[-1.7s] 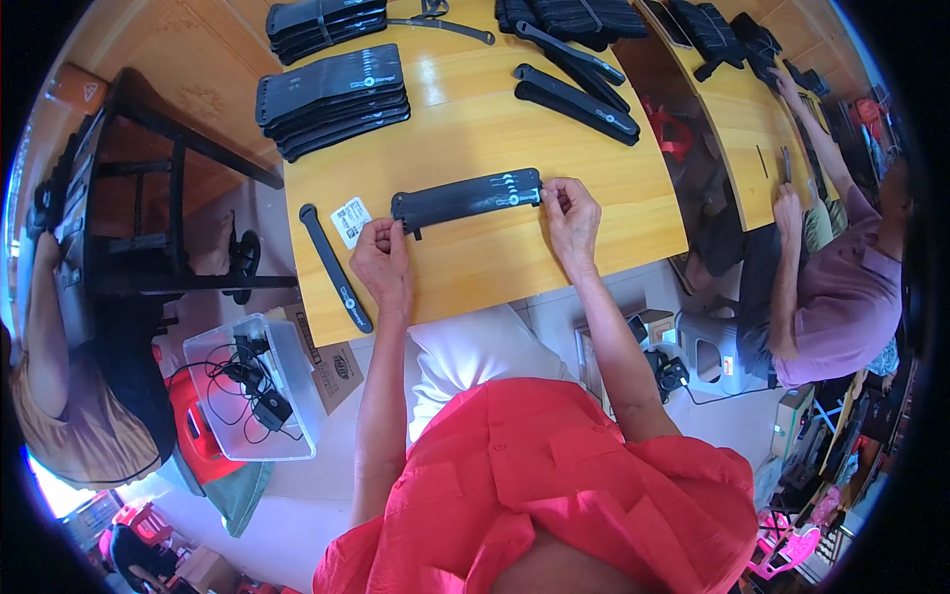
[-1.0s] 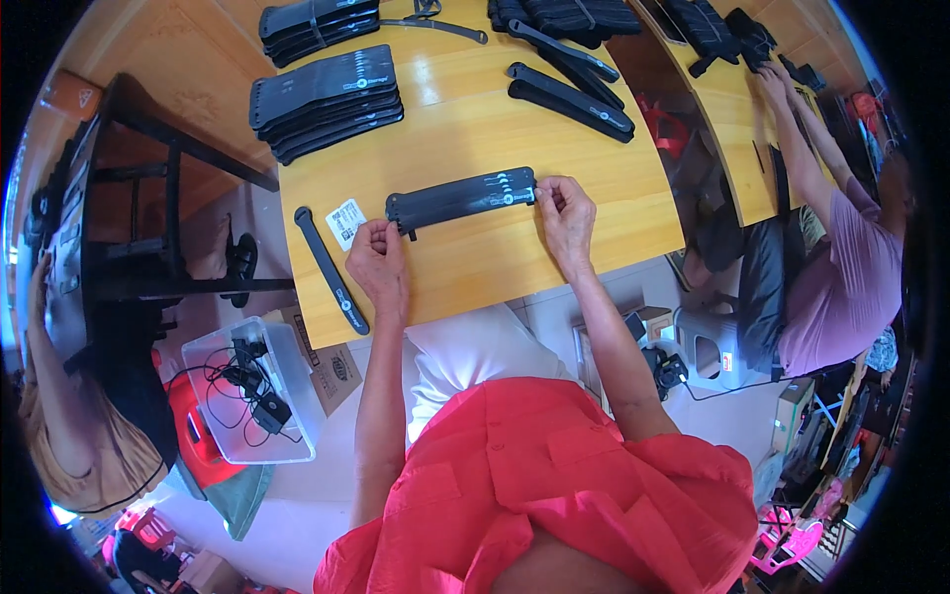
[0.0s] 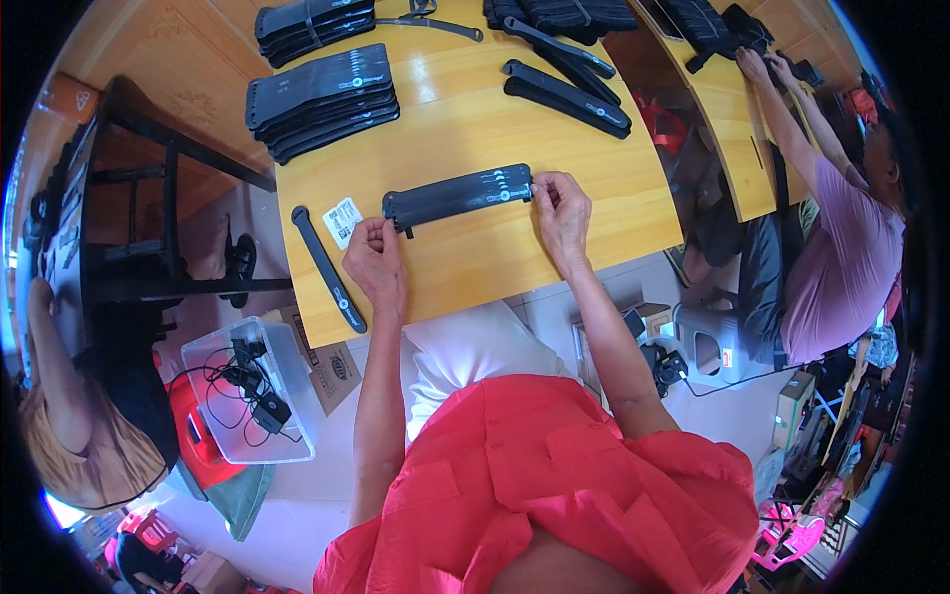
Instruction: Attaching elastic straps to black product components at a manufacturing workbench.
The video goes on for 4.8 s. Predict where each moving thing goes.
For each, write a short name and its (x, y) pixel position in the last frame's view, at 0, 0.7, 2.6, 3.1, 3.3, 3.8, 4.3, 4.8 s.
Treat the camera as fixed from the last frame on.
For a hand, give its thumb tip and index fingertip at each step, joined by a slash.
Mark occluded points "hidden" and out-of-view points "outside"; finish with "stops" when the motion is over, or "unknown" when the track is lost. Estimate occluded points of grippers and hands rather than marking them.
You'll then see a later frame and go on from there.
black strap with white logo: (327, 270) (327, 270) (327, 258) (357, 294) (351, 270) (384, 253) (385, 244) (375, 243)
black strap with white logo: (327, 270) (327, 270) (327, 258) (357, 294) (351, 270) (383, 256) (385, 244) (375, 243)
right hand: (538, 187)/(539, 185) (537, 187)/(538, 183) (380, 327)/(353, 303) (421, 313)/(412, 292) (441, 332)/(432, 311) (494, 322)/(484, 310) (508, 315)/(499, 307) (508, 304)/(503, 298)

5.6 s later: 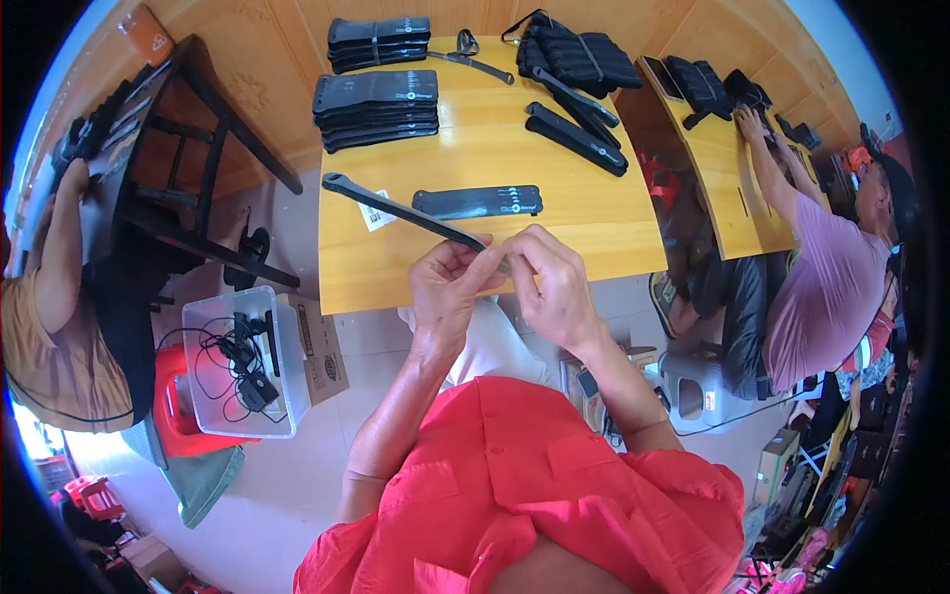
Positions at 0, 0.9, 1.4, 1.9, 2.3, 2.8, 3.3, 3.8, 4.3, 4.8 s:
black strap with white logo: (411, 215) (420, 210) (457, 228) (488, 238) (504, 284) (541, 310) (543, 310) (533, 327) (345, 305) (396, 311)
black strap with white logo: (411, 217) (418, 212) (455, 229) (488, 238) (503, 284) (464, 330) (389, 353) (403, 335) (342, 325) (384, 351)
left hand: (494, 249)/(488, 240) (493, 262)/(488, 244) (497, 281)/(504, 265) (511, 303)/(505, 313) (508, 342)/(488, 373) (389, 350)/(358, 381) (302, 368)/(277, 396) (323, 354)/(298, 385) (282, 345)/(264, 384) (347, 367)/(316, 398)
right hand: (516, 259)/(511, 253) (513, 264)/(507, 255) (510, 300)/(511, 282) (504, 307)/(507, 310) (519, 326)/(521, 344) (579, 286)/(588, 303) (611, 279)/(612, 286) (585, 287)/(609, 304) (580, 273)/(590, 276) (388, 331)/(386, 326)

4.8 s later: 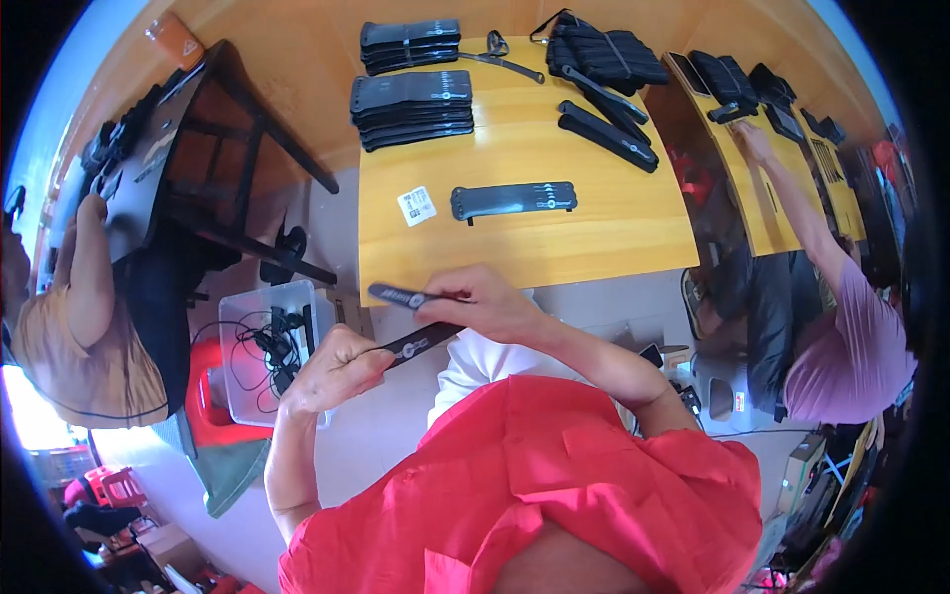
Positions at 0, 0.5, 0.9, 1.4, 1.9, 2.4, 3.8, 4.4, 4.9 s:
black strap with white logo: (433, 303) (700, 240) (676, 256) (616, 276) (547, 337) (516, 310) (512, 214) stops
black strap with white logo: (422, 340) (353, 307) (386, 246) (398, 239) stops
left hand: (385, 356)/(353, 386) (283, 356)/(285, 400) (375, 285)/(399, 303) (415, 285)/(458, 305) (492, 327)/(502, 316) (498, 309)/(504, 299) (452, 221)/(451, 219) stops
right hand: (425, 322)/(424, 318) (716, 189)/(708, 193) (680, 208)/(663, 217) (581, 270)/(571, 274) (551, 357)/(536, 346) (533, 312)/(525, 293) (572, 209)/(573, 210) stops

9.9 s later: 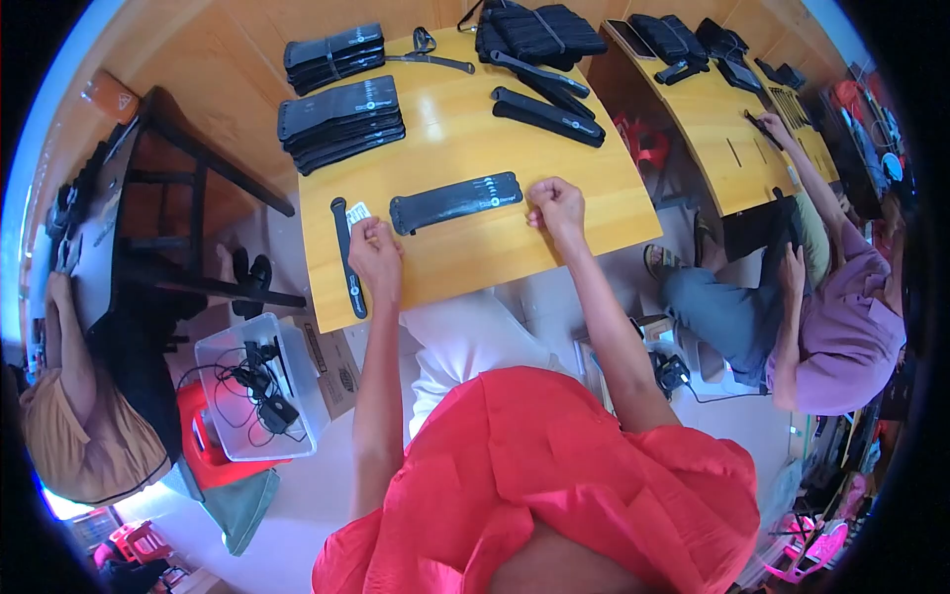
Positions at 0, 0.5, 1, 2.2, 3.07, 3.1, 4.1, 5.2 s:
black strap with white logo: (346, 258) (346, 258) (346, 258) (371, 277) (377, 237) (376, 237) (379, 242) (395, 269)
left hand: (387, 227)/(384, 226) (467, 247)/(438, 207) (440, 258)/(407, 223) (403, 290)/(421, 284) (447, 261)/(454, 264) (447, 260)/(453, 263) (451, 259)/(462, 263) (432, 315)/(416, 337)
right hand: (535, 196)/(532, 197) (463, 229)/(471, 186) (497, 216)/(513, 180) (429, 310)/(418, 287) (477, 280)/(466, 270) (478, 279)/(467, 270) (475, 266)/(471, 262) (437, 318)/(437, 322)

